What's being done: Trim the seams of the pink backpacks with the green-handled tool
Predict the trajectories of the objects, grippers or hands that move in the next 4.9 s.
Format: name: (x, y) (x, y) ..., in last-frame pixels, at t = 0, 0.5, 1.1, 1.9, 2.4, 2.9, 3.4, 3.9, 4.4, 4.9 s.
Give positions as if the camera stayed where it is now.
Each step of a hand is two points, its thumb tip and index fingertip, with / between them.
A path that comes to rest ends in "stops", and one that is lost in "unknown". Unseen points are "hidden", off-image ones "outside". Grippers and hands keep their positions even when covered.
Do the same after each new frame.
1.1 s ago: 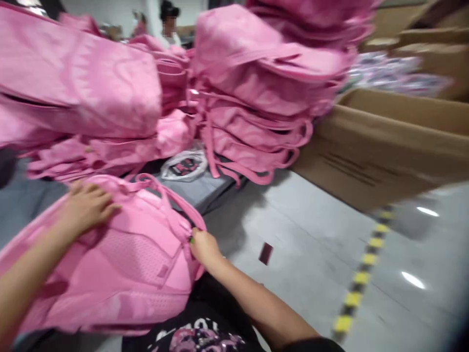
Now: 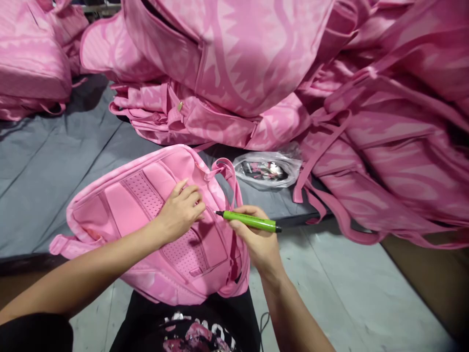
pink patterned backpack: (158, 227) (154, 222) (154, 219) (155, 219) (158, 220) (158, 234) (187, 288) (197, 257) (203, 254) (198, 250)
green-handled trimming tool: (249, 221) (236, 210) (233, 207) (236, 205) (233, 206) (233, 222) (220, 244) (213, 247) (219, 230) (204, 188)
left hand: (203, 212)/(200, 209) (204, 208)/(200, 209) (201, 206)/(199, 208) (203, 208)/(198, 207) (204, 210)/(199, 208) (185, 207)/(169, 199) (171, 226)/(179, 225) (181, 203)/(187, 174) (189, 213)/(200, 176) (186, 202)/(193, 171)
right hand: (229, 217)/(231, 212) (217, 204)/(217, 205) (215, 201)/(215, 202) (216, 199)/(216, 203) (216, 199)/(215, 202) (216, 216)/(216, 199) (201, 228)/(194, 216) (199, 243)/(191, 235) (210, 224)/(205, 208) (202, 208)/(198, 178)

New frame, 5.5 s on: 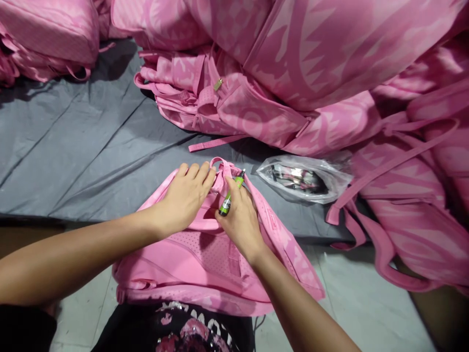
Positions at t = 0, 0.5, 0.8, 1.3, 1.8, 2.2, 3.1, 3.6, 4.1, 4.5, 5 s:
pink patterned backpack: (209, 246) (212, 245) (214, 242) (208, 243) (208, 241) (207, 242) (206, 240) (209, 243) (215, 250) (217, 255) (219, 253)
green-handled trimming tool: (232, 194) (231, 191) (254, 232) (228, 220) (226, 223) (228, 220) (226, 222) (221, 225) (207, 230) (206, 234) (203, 232)
left hand: (198, 197)/(214, 169) (208, 200)/(234, 169) (207, 198)/(230, 169) (204, 195)/(227, 169) (206, 194)/(228, 169) (207, 196)/(228, 169) (204, 197)/(227, 169) (204, 195)/(226, 169) (180, 216)/(199, 164) (175, 202)/(198, 166) (176, 210)/(201, 164)
right hand: (223, 209)/(225, 173) (221, 205)/(225, 173) (237, 236)/(243, 205) (222, 221)/(211, 219) (220, 221)/(209, 215) (221, 220)/(210, 213) (219, 221)/(209, 215) (216, 224)/(206, 214) (199, 230)/(188, 226) (201, 236)/(189, 238) (198, 233)/(187, 231)

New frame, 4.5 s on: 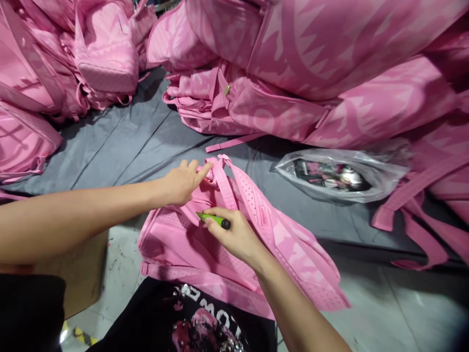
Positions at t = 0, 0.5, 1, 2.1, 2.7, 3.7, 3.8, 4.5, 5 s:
pink patterned backpack: (227, 244) (230, 244) (226, 242) (218, 236) (219, 237) (213, 242) (212, 240) (214, 239) (211, 244)
green-handled trimming tool: (214, 220) (212, 219) (215, 215) (206, 214) (206, 211) (371, 201) (348, 190) (358, 194) (316, 220)
black and pink tag card: hidden hidden hidden hidden hidden hidden hidden (317, 171) (280, 192)
left hand: (190, 194)/(211, 163) (192, 202)/(213, 162) (189, 192)/(214, 164) (190, 188)/(214, 164) (190, 189)/(214, 163) (187, 187)/(211, 166) (186, 187)/(210, 166) (186, 188)/(211, 166) (218, 180)/(223, 165)
right hand: (209, 220)/(199, 222) (207, 218)/(198, 217) (210, 214)/(202, 203) (202, 213)/(196, 203) (199, 210)/(193, 200) (350, 188)/(340, 182) (327, 180)/(329, 177) (314, 183)/(309, 183) (304, 203)/(286, 196)

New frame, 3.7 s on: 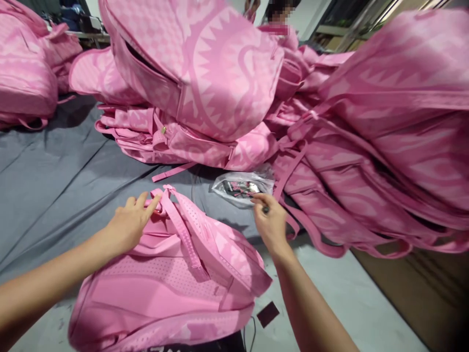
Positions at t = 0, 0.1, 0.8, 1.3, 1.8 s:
green-handled trimming tool: (264, 206) (253, 199) (258, 200) (241, 232) (203, 245)
black and pink tag card: hidden hidden (236, 187) (216, 214) (175, 241)
left hand: (135, 226)/(158, 197) (134, 225)/(158, 198) (135, 227)/(158, 197) (167, 216)/(169, 199) (158, 263)/(157, 248)
right hand: (253, 199)/(248, 196) (242, 194)/(243, 191) (236, 196)/(233, 197) (232, 219)/(221, 217) (185, 238)/(183, 243)

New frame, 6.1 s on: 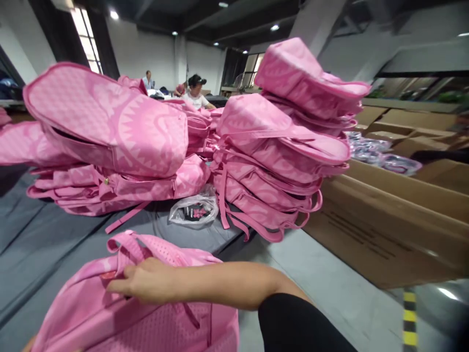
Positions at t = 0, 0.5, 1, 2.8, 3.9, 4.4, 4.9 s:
pink patterned backpack: (143, 303) (148, 295) hidden (274, 92) stops
green-handled trimming tool: hidden (229, 271) outside (165, 279) (194, 301) (182, 284) (145, 292)
pink patterned backpack: (110, 125) (110, 125) (110, 125) (110, 125) (101, 334) (104, 328) (97, 331)
right hand: (123, 295)/(107, 305) (222, 294)/(221, 279) outside (150, 283)/(142, 261) (157, 292)/(164, 278) (160, 264)/(158, 263) (128, 286)/(134, 278)

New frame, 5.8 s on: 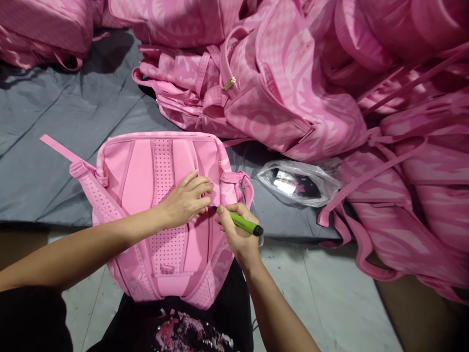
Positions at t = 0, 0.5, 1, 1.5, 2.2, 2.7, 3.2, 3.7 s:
green-handled trimming tool: (240, 221) (243, 218) (241, 221) (236, 227) (184, 274) (187, 271) (197, 248) (196, 247)
pink patterned backpack: (165, 217) (166, 218) (167, 219) (165, 228) (138, 313) (172, 273) (178, 266) (171, 260)
left hand: (208, 207)/(205, 205) (209, 206)/(206, 203) (212, 205)/(207, 202) (202, 209)/(198, 194) (162, 239)/(162, 233) (172, 215)/(192, 178) (172, 223)/(199, 189) (175, 214)/(197, 183)
right hand: (219, 207)/(220, 214) (222, 204)/(222, 211) (223, 206)/(223, 213) (217, 212)/(217, 217) (167, 249)/(169, 227) (172, 252)/(177, 233) (179, 241)/(178, 232) (183, 236)/(182, 227)

